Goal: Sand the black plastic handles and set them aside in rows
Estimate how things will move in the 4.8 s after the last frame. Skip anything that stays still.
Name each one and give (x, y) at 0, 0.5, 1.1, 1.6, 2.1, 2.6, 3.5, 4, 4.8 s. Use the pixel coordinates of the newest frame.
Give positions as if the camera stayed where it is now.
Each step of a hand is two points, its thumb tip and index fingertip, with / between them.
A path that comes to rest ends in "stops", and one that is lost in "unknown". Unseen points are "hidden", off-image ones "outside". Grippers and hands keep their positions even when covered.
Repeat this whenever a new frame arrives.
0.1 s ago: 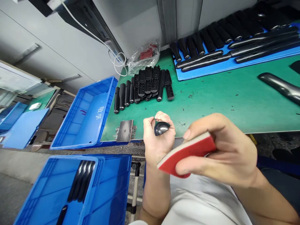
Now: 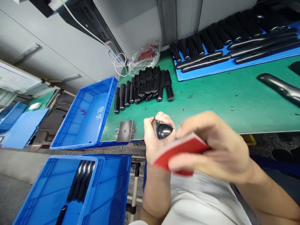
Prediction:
red and grey sanding pad: (181, 154) (173, 149) (188, 119) (193, 134) (210, 124) (195, 131) (161, 174) (208, 164) outside
black plastic handle: (164, 131) (161, 132) (158, 134) (159, 128) (144, 125) (145, 119) (152, 117) (130, 80) hidden
black plastic handle: (287, 91) (287, 91) (287, 91) (287, 91) (287, 91) (287, 91) (287, 91) (287, 91) outside
right hand: (175, 144)/(186, 116) (172, 116)/(168, 112) (179, 102)/(178, 97) (190, 112)/(194, 88) (210, 104)/(190, 111) (205, 118)/(188, 109) (174, 206)/(152, 181) (218, 186)/(200, 155) outside

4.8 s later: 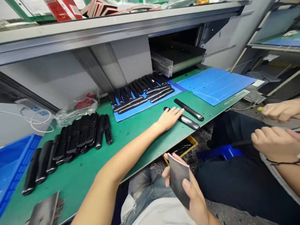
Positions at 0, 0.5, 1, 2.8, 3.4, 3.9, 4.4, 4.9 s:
red and grey sanding pad: (179, 180) (174, 156) (114, 165) (90, 192) (100, 198) (76, 210) (73, 212) (86, 189)
black plastic handle: (182, 118) (124, 145) (97, 197) hidden (60, 195) (68, 198) (57, 200) (46, 202)
left hand: (172, 117)/(181, 112) (129, 142)/(132, 135) (110, 160)/(120, 158) unknown
right hand: (185, 179)/(172, 157) (175, 154)/(171, 140) outside/(95, 208) outside (97, 202)/(96, 170) (71, 202)/(61, 180) (71, 202)/(61, 180) (73, 204)/(97, 163)

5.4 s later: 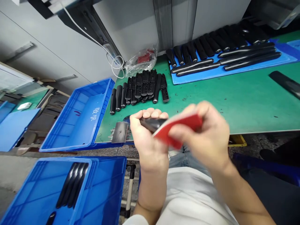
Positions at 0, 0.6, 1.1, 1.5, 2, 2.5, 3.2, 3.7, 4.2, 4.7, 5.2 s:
red and grey sanding pad: (177, 129) (196, 126) (203, 127) (198, 136) (187, 149) (176, 160) (231, 155) outside outside (243, 135) (228, 128)
black plastic handle: (148, 123) (151, 130) (150, 115) (154, 112) (155, 111) (156, 110) (143, 82) hidden hidden hidden hidden
black plastic handle: (287, 83) (287, 83) (287, 83) (287, 83) (287, 83) (287, 83) (287, 83) outside outside (195, 115) (173, 129)
left hand: (143, 111)/(142, 120) (153, 110)/(146, 118) (133, 99)/(153, 90) (143, 100)/(156, 93) (148, 99)/(161, 93) (150, 100)/(163, 93) (150, 68)/(148, 74) outside (253, 85)/(252, 78) (180, 107)/(195, 108) (178, 114)/(186, 115)
right hand: (182, 119)/(189, 107) (195, 108)/(193, 102) (207, 122)/(194, 107) (216, 158)/(189, 127) (189, 176)/(166, 157) (168, 203)/(157, 203) (240, 181)/(221, 149) outside outside (263, 136)/(235, 117) unknown

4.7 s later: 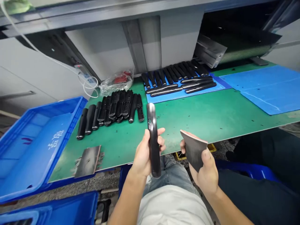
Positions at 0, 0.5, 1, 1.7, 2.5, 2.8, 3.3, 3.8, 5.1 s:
red and grey sanding pad: (194, 150) (182, 147) (168, 143) (170, 127) (135, 178) (149, 168) (151, 160) (150, 167) (148, 147)
black plastic handle: (153, 140) (138, 154) (135, 169) (139, 156) (128, 181) (107, 146) (126, 154) (125, 160) (123, 162)
left hand: (149, 129)/(162, 128) (145, 136)/(155, 135) (134, 151)/(147, 151) (139, 153)/(152, 154) (141, 144)/(146, 142) (87, 136)/(101, 137) (116, 140)/(121, 144) (119, 140)/(123, 142) (124, 139)/(110, 148)

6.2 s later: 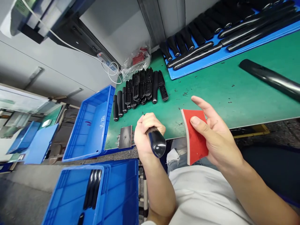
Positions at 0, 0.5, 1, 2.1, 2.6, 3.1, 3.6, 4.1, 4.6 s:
red and grey sanding pad: (195, 136) (196, 131) (198, 166) (176, 155) (177, 135) (181, 167) (186, 219) (204, 145) (214, 143)
black plastic handle: (155, 139) (155, 140) (158, 137) (141, 141) (138, 153) (154, 133) (158, 132) (167, 142) (176, 136)
left hand: (152, 116)/(141, 124) (152, 119)/(138, 125) (148, 118)/(139, 126) (131, 120)/(122, 132) (124, 113)/(122, 120) (142, 103)/(154, 98) (147, 103)/(157, 98) (164, 130)/(164, 113) (180, 140)/(172, 119)
right hand: (189, 115)/(192, 97) (192, 116)/(199, 106) (191, 156)/(189, 150) (170, 142)/(164, 134) (170, 122)/(166, 116) unknown

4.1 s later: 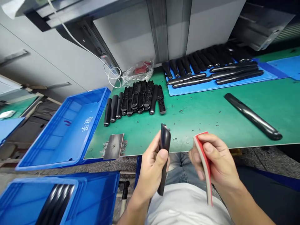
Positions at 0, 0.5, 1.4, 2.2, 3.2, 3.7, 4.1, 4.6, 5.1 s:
red and grey sanding pad: (204, 166) (214, 165) (235, 180) outside (220, 165) (167, 189) (185, 167) (204, 144) (199, 142)
black plastic handle: (164, 157) (172, 151) (144, 103) (158, 97) stops
black plastic handle: (253, 116) (253, 116) (253, 116) (267, 114) (160, 136) (168, 153) (165, 151) (170, 157) (180, 164)
left hand: (165, 145)/(164, 127) (178, 156)/(172, 135) (153, 93)/(151, 84) (273, 112)/(255, 106) (154, 123)/(161, 119) (168, 133)/(176, 130) (169, 136)/(175, 137) (171, 160)/(171, 137) (183, 174)/(184, 146)
right hand: (205, 143)/(200, 137) (213, 142)/(207, 137) (231, 158)/(213, 153) outside/(287, 150) (228, 144)/(203, 139) (176, 187)/(169, 166) unknown

